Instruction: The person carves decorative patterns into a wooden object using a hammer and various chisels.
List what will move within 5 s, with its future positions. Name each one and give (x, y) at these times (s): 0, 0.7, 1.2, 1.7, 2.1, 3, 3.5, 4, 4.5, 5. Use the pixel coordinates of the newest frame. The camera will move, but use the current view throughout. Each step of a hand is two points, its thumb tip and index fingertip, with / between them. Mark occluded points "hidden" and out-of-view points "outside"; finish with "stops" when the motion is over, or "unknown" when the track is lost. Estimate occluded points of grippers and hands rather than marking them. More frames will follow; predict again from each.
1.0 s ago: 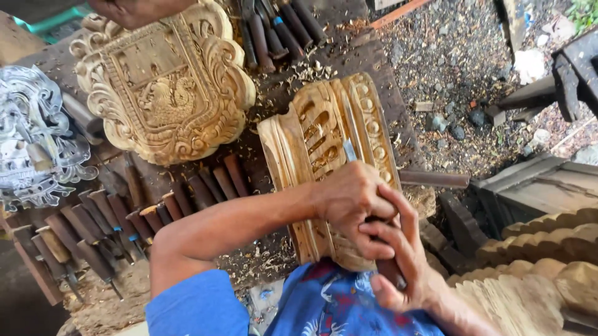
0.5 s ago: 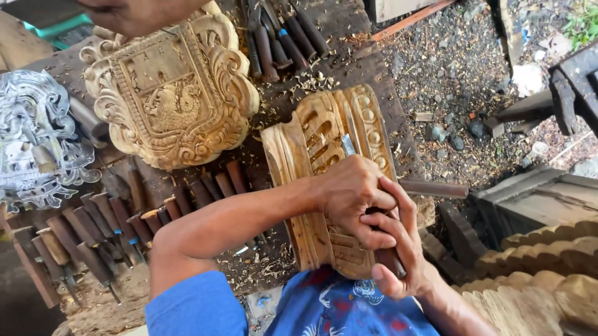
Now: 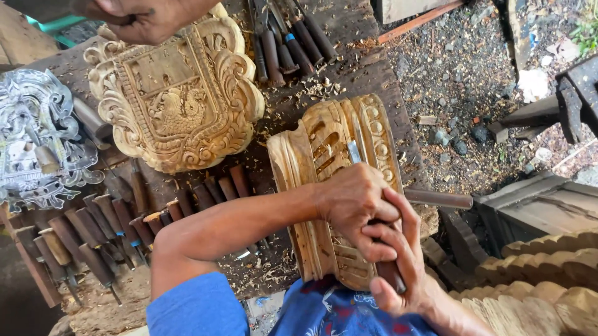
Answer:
chisel with dark wooden handle: (376, 218) (376, 213) (376, 208) (379, 209) (380, 207) (382, 202) (380, 206) (382, 182) (321, 140) (271, 119)
left hand: (389, 254)/(366, 220) (390, 247)/(366, 216) (392, 241)/(366, 209) (394, 237)/(375, 211) (397, 236)/(374, 208) (404, 232)/(378, 204) (399, 235)/(373, 209) (397, 186)/(374, 177) (342, 145)/(318, 124) (301, 115)/(279, 103)
right hand: (375, 277)/(371, 228) (378, 274)/(372, 222) (382, 265)/(373, 214) (382, 260)/(374, 210) (385, 267)/(377, 216) (394, 257)/(379, 209) (386, 259)/(375, 210) (413, 248)/(409, 178) (356, 243)/(352, 204) (398, 205)/(387, 190)

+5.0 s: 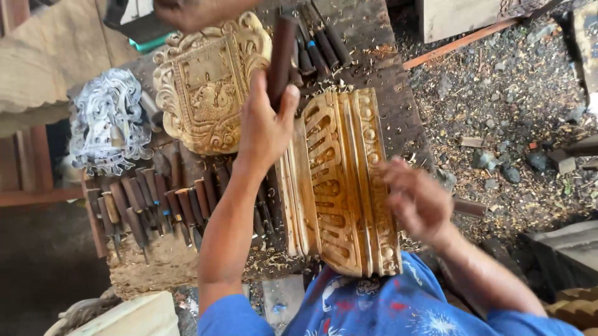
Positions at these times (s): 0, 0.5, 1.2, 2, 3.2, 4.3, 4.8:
chisel with dark wooden handle: (275, 89) (327, 81) (329, 77) (328, 76) (338, 103) (334, 102) (334, 113)
left hand: (300, 86)/(284, 77) (340, 103)/(324, 62) (340, 93)/(325, 54) (338, 97)/(322, 58) (350, 126)/(335, 92) (343, 123)/(327, 91) (346, 129)/(329, 98)
right hand: (388, 180)/(379, 165) (317, 3)/outside (312, 2)/(309, 21) (307, 5)/(305, 23) (343, 43)/(326, 34) (340, 35)/(323, 54) (338, 46)/(323, 59)

